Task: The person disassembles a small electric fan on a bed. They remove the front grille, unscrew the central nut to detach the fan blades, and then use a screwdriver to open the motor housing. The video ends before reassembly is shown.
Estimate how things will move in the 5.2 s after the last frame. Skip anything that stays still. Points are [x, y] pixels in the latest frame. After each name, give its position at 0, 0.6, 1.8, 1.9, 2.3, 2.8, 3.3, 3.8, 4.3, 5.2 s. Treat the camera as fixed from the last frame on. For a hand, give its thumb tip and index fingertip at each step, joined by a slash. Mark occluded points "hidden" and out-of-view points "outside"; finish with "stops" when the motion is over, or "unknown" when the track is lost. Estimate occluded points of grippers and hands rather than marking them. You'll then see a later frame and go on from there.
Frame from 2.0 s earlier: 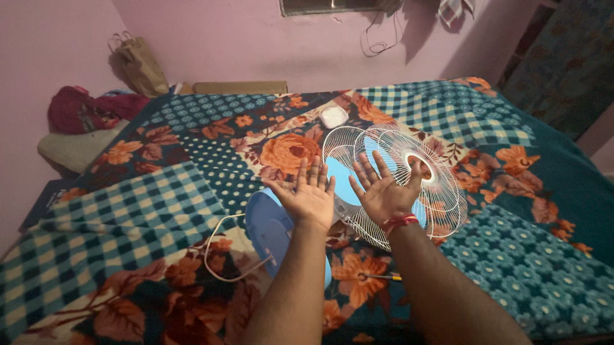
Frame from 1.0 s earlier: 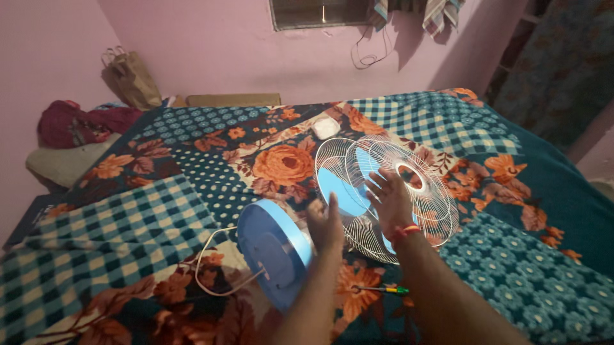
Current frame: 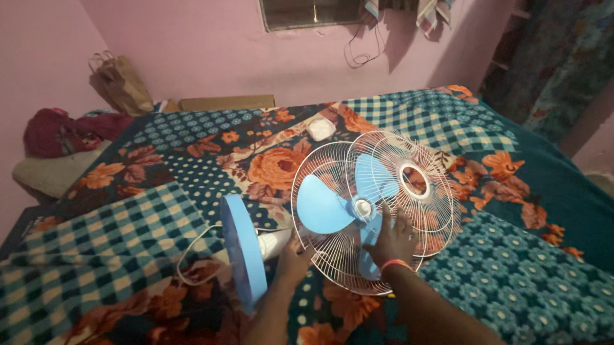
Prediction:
blue and white table fan: [326, 222] [323, 218] [333, 223] [331, 221] [325, 217] [333, 214] [306, 240] [309, 233] [315, 236] [304, 233]
white wire front grille: [403, 192] [390, 193] [368, 206] [367, 207] [365, 209] [364, 209] [333, 233] [340, 227] [335, 229] [333, 228]
left hand: [316, 248]/[310, 232] [314, 250]/[300, 231] [319, 238]/[297, 212] [316, 238]/[295, 213] [304, 220]/[293, 209] [310, 220]/[290, 207] [259, 234]/[251, 219] [275, 231]/[257, 220] [282, 230]/[249, 220] [284, 232]/[249, 223]
right hand: [364, 248]/[387, 206] [374, 221]/[387, 194] [398, 230]/[426, 222] [410, 222]/[438, 222] [421, 217]/[414, 229] [415, 225]/[399, 236] [385, 258]/[421, 267] [399, 228]/[400, 231] [394, 230]/[412, 241] [393, 227]/[419, 231]

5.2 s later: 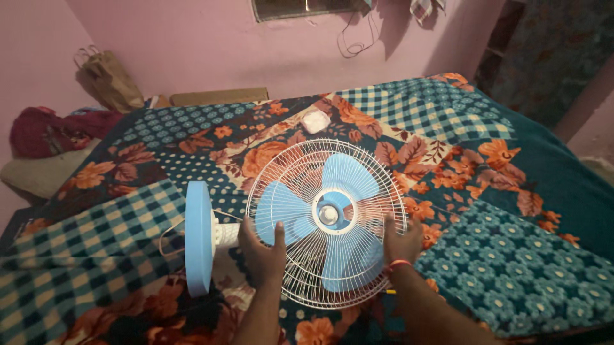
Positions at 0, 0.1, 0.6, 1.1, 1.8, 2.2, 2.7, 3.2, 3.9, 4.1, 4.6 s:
blue and white table fan: [297, 225] [299, 226] [297, 225] [297, 224] [297, 224] [297, 224] [292, 223] [306, 207] [319, 176] [320, 179] [296, 209]
white wire front grille: [329, 218] [330, 219] [329, 218] [327, 218] [325, 217] [326, 218] [324, 219] [332, 217] [335, 177] [333, 183] [308, 221]
left hand: [280, 224]/[244, 216] [277, 223]/[243, 216] [278, 223]/[246, 216] [280, 224]/[244, 216] [276, 223]/[242, 216] [232, 241]/[235, 250] [205, 231]/[216, 238] [246, 194]/[232, 198] [287, 214]/[280, 210] [286, 221]/[279, 216] [275, 294]/[257, 285]
right hand: [390, 216]/[416, 219] [394, 216]/[410, 222] [392, 214]/[406, 222] [388, 215]/[409, 222] [385, 210]/[406, 216] [383, 202]/[398, 210] [387, 200]/[396, 215] [398, 211]/[401, 233] [371, 221]/[366, 231] [370, 231]/[371, 235] [367, 217]/[395, 215]

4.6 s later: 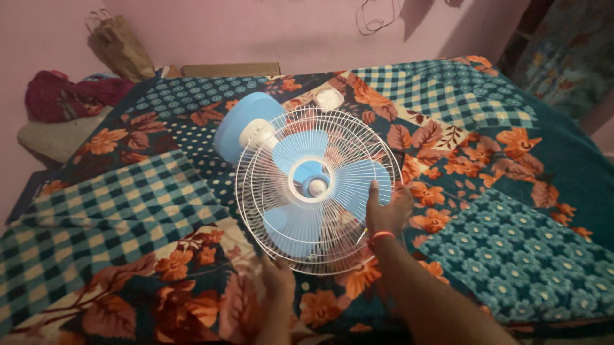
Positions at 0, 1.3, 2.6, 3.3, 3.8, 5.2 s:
white wire front grille: [313, 186] [317, 184] [155, 186] [164, 238] [146, 238] [146, 238]
left hand: [277, 256]/[261, 247] [260, 197]/[243, 207] [63, 230]/[64, 242] [114, 259]/[69, 265] [222, 219]/[203, 203] [314, 259]/[312, 250]
right hand: [372, 186]/[401, 186] [373, 180]/[394, 185] [199, 162]/[239, 145] [190, 225]/[220, 207] [244, 222]/[257, 200] [322, 236]/[324, 237]

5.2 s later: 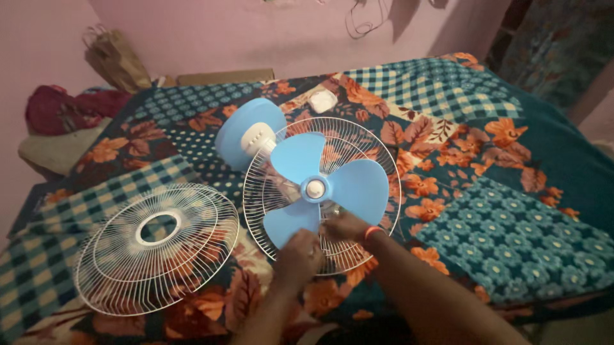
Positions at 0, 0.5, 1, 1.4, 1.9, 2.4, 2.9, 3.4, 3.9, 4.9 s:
left hand: [317, 247]/[315, 239] [307, 202]/[306, 179] [314, 196]/[313, 184] [313, 192]/[317, 187] [320, 188]/[313, 186] [320, 186]/[315, 185] [324, 185]/[316, 182] [323, 189]/[317, 183] [323, 184]/[313, 192] [320, 192]/[313, 187]
right hand: [323, 229]/[325, 231] [326, 183]/[324, 176] [316, 198]/[312, 181] [322, 197]/[319, 182] [328, 195]/[331, 184] [325, 217]/[328, 228] [325, 222]/[327, 231] [320, 223]/[323, 237] [317, 226]/[322, 239] [315, 226]/[319, 239]

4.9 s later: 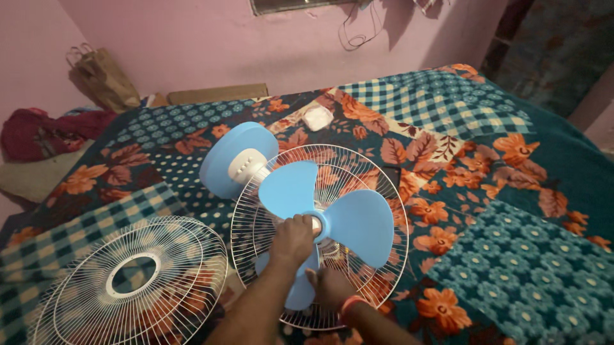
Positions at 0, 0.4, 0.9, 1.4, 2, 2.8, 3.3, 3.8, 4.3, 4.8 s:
green-handled screwdriver: [343, 249] [343, 249] [343, 249] [343, 249] [343, 249] [343, 249] [389, 230] [440, 209] [361, 221] [372, 219]
right hand: [307, 272]/[314, 286] [315, 273]/[327, 283] [324, 228]/[318, 212] [325, 224]/[317, 214] [327, 229]/[316, 212] [429, 209]/[430, 210] [399, 241]/[398, 246] [438, 193]/[439, 199] [331, 220]/[328, 205] [342, 214]/[349, 208]

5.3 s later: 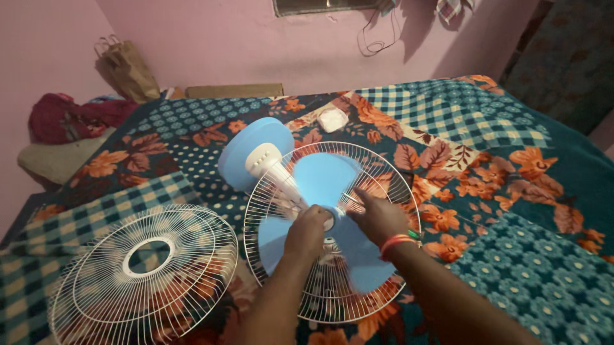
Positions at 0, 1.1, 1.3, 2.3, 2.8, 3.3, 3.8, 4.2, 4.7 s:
green-handled screwdriver: [382, 217] [353, 238] [354, 238] [362, 232] [381, 220] [374, 219] [374, 221] [373, 219] [369, 214]
left hand: [324, 232]/[331, 218] [327, 219]/[316, 230] [330, 223]/[320, 220] [323, 233]/[331, 221] [328, 228]/[333, 214] [332, 223]/[335, 216] [331, 224]/[329, 217] [331, 223]/[334, 219] [333, 219]/[332, 216]
right hand: [348, 213]/[357, 197] [338, 244]/[347, 249] [338, 244]/[346, 249] [349, 240]/[356, 239] [353, 220]/[357, 220] [350, 214]/[348, 212] [350, 212]/[352, 207] stops

